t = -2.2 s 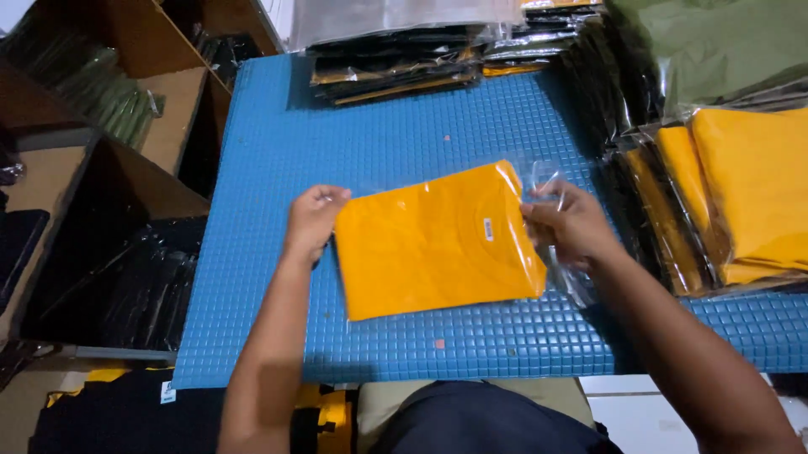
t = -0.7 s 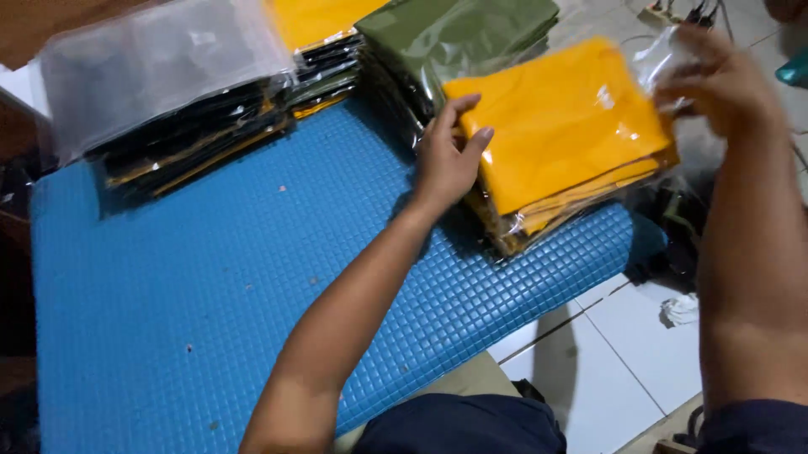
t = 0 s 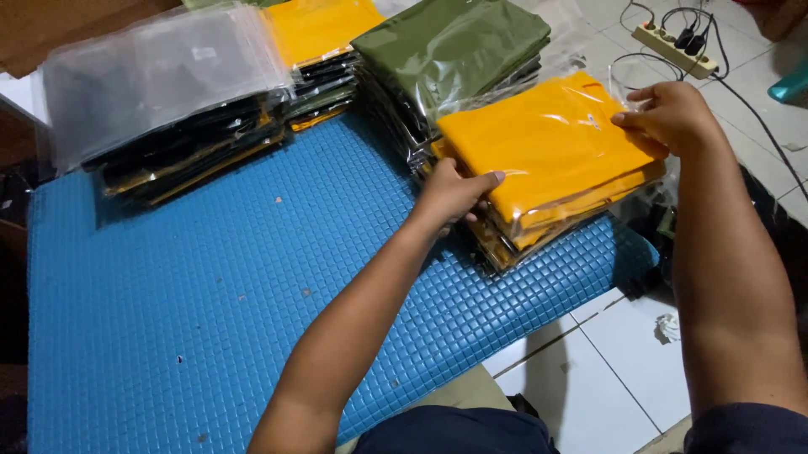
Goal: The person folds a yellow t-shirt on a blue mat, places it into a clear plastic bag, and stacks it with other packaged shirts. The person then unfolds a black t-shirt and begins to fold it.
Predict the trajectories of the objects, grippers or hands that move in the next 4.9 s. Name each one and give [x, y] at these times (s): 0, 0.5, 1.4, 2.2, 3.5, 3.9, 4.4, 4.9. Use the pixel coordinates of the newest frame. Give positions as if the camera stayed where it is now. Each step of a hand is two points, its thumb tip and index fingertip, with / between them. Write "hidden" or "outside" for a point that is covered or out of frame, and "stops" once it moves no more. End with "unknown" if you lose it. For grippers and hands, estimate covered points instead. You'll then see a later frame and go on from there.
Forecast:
left hand: [502, 176]/[483, 174] [470, 162]/[464, 168] [459, 179]/[457, 168] [527, 190]/[481, 138] [498, 206]/[468, 149] [345, 308]/[325, 267] outside outside
right hand: [617, 116]/[627, 101] [614, 93]/[611, 77] [616, 105]/[610, 79] [495, 157]/[483, 120] [493, 159]/[483, 119] [391, 282]/[358, 229] [241, 427]/[193, 383] outside/[135, 448]

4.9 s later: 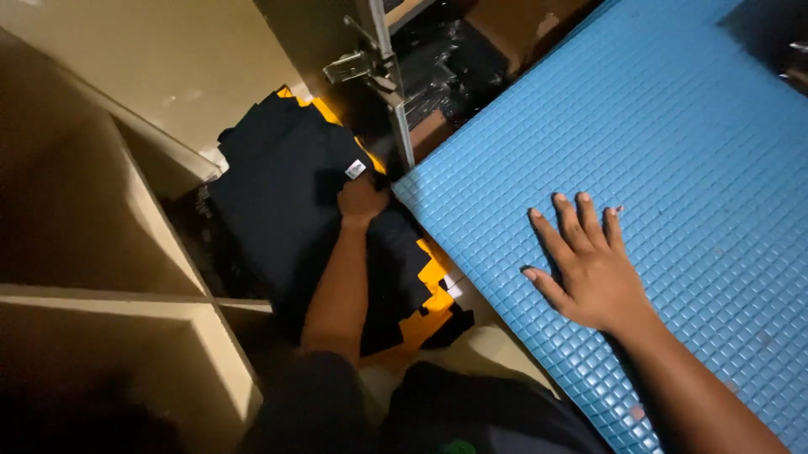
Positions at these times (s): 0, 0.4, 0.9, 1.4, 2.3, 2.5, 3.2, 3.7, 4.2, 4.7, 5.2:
black t-shirt: [293, 221] [285, 228] [750, 372] [704, 322] [793, 204] outside [775, 223] [773, 231] outside outside [724, 326]
left hand: [386, 189]/[377, 180] [382, 239]/[380, 222] outside/[801, 385] [697, 228]/[699, 264] [637, 85]/[671, 90] [670, 138]/[647, 143] [602, 130]/[637, 95] [652, 166]/[730, 169] [691, 116]/[670, 117] [617, 254]/[599, 263] [636, 171]/[634, 132]
right hand: [525, 276]/[533, 215] [502, 283]/[505, 228] [508, 342]/[500, 323] [803, 340]/[772, 270] [779, 295]/[779, 270] outside [804, 301]/outside [782, 307]/[799, 286] outside outside outside

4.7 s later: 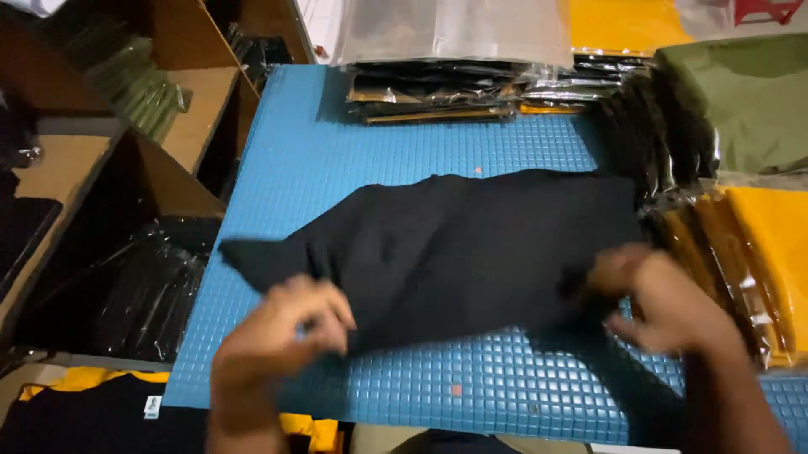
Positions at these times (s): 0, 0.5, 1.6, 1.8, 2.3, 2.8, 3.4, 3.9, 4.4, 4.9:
black t-shirt: [454, 259] [450, 297] [451, 264] [443, 276] [442, 306] [427, 314] [443, 321] [444, 322] [444, 311] [439, 286]
left hand: [340, 314]/[339, 327] [358, 222]/[341, 197] [369, 222]/[338, 191] [354, 234]/[325, 217] [332, 236]/[328, 227] [318, 229]/[322, 224] [318, 243]/[308, 216] [316, 233]/[312, 211] [288, 212]/[295, 219] [245, 214]/[225, 208]
right hand: [600, 302]/[594, 291] [526, 233]/[539, 207] [489, 252]/[498, 202] [483, 271]/[491, 216] [408, 227]/[415, 178] [369, 257]/[385, 246] [338, 240]/[347, 247] [331, 235]/[340, 229] [388, 222]/[387, 201] [368, 131]/[352, 110]

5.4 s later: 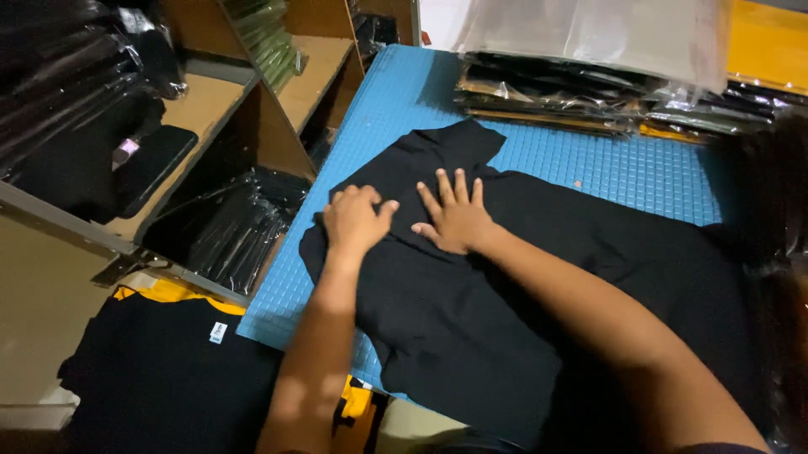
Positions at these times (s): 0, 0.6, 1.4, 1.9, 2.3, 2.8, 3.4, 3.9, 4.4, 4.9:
black t-shirt: [518, 296] [509, 304] [513, 304] [506, 293] [492, 276] [487, 288] [490, 274] [489, 278] [490, 289] [485, 279]
left hand: [392, 208]/[377, 201] [426, 162]/[420, 145] [424, 148]/[413, 134] [426, 225]/[397, 198] [365, 291]/[358, 281] [359, 354]/[360, 327] [287, 372]/[287, 375] [392, 255]/[378, 218] [386, 267]/[367, 226] [459, 171]/[460, 162]
right hand: [415, 225]/[422, 187] [432, 218]/[438, 177] [433, 219]/[442, 175] [426, 192]/[436, 153] [424, 180]/[435, 146] [383, 244]/[384, 198] [397, 249]/[392, 206] [392, 260]/[388, 212] [449, 257]/[447, 208] [641, 224]/[653, 189]

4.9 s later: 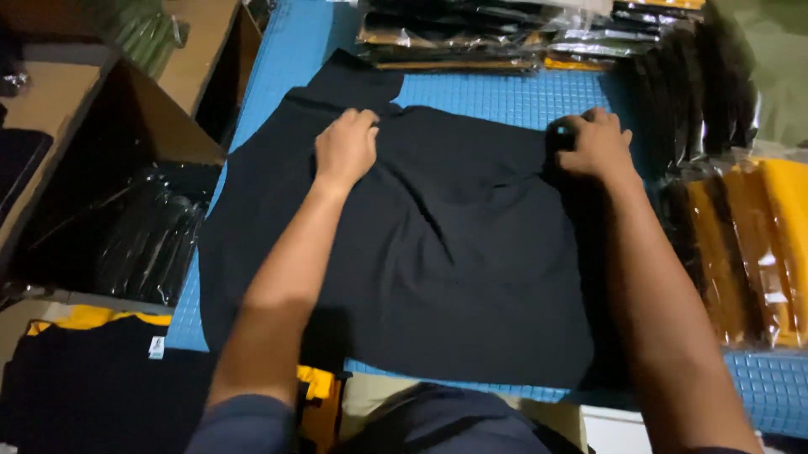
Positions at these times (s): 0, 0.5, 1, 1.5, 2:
left hand: [375, 134]/[375, 125] [376, 122]/[380, 93] [422, 140]/[428, 121] [414, 130]/[406, 104] [425, 155]/[413, 116]
right hand: [559, 160]/[565, 125] [603, 166]/[584, 142] [607, 98]/[620, 102] [613, 95]/[628, 97] [561, 140]/[596, 108]

